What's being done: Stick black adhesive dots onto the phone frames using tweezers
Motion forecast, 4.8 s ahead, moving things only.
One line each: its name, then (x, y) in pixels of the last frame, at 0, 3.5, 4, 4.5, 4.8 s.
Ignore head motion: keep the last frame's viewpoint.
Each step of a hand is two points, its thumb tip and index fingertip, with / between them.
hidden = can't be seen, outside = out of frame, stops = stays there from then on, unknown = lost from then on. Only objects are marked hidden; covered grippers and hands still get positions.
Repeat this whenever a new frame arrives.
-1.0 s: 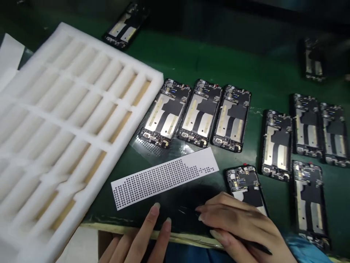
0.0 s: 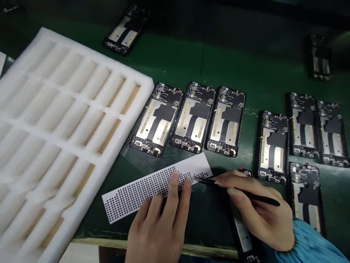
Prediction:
black tweezers: (241, 191) (268, 218) (245, 178) (231, 178) (233, 179)
black phone frame: (247, 223) (242, 210) (244, 218) stops
right hand: (229, 187)/(219, 186) (263, 216)/(256, 210) (248, 169)/(224, 173) (228, 175)/(214, 175) (225, 174)/(211, 174)

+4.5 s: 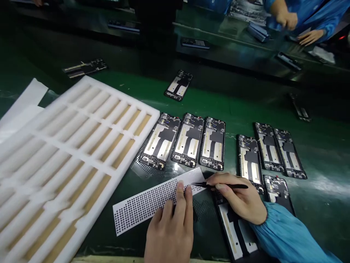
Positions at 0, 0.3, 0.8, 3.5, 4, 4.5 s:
black tweezers: (220, 186) (222, 186) (230, 184) hidden (242, 225) (229, 227)
white sheet of black adhesive dots: (160, 200) (159, 202) (159, 194) (163, 188) stops
black phone frame: hidden hidden hidden hidden (218, 216) (226, 234)
right hand: (218, 183)/(208, 185) (216, 183)/(206, 184) (227, 178)/(214, 178) (316, 105)/(321, 103) (226, 235)/(238, 203) (230, 210)/(211, 224)

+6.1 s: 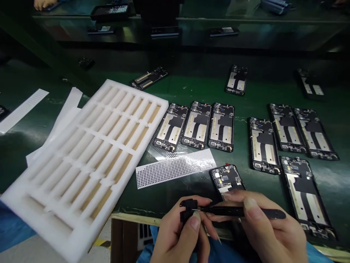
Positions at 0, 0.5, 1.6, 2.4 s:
black tweezers: (240, 212) hidden (241, 183) (258, 198)
small stack of black film pieces: (188, 210) (170, 208) (184, 200) (209, 193)
left hand: (201, 213)/(208, 203) (179, 204)/(185, 189) (189, 195)/(190, 178) (217, 202)/(223, 189)

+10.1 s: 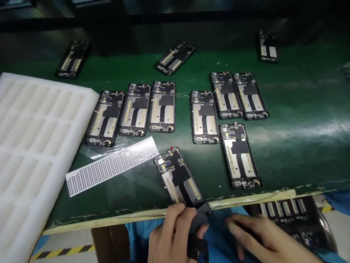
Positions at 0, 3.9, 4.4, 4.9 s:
black phone frame: (182, 186) (247, 37) stops
black phone frame: hidden (207, 142) (180, 182) (180, 182)
small stack of black film pieces: (197, 248) hidden hidden (98, 238)
right hand: (228, 232)/(222, 231) (220, 167)/(219, 127) (230, 165)/(222, 178) (134, 172)/(141, 178)

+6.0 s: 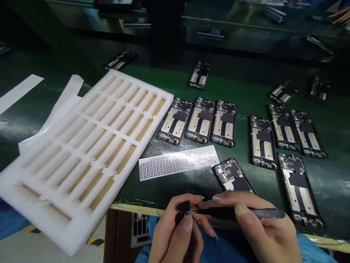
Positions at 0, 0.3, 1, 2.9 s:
black tweezers: (236, 213) (237, 205) (261, 171) (264, 187)
small stack of black film pieces: (183, 211) (189, 208) (170, 206) (218, 188)
left hand: (190, 210)/(198, 200) (197, 209)/(207, 199) (174, 204)/(180, 182) (228, 191)/(229, 185)
right hand: (237, 207)/(220, 203) (236, 197)/(220, 198) (254, 168)/(239, 172) (259, 183)/(247, 185)

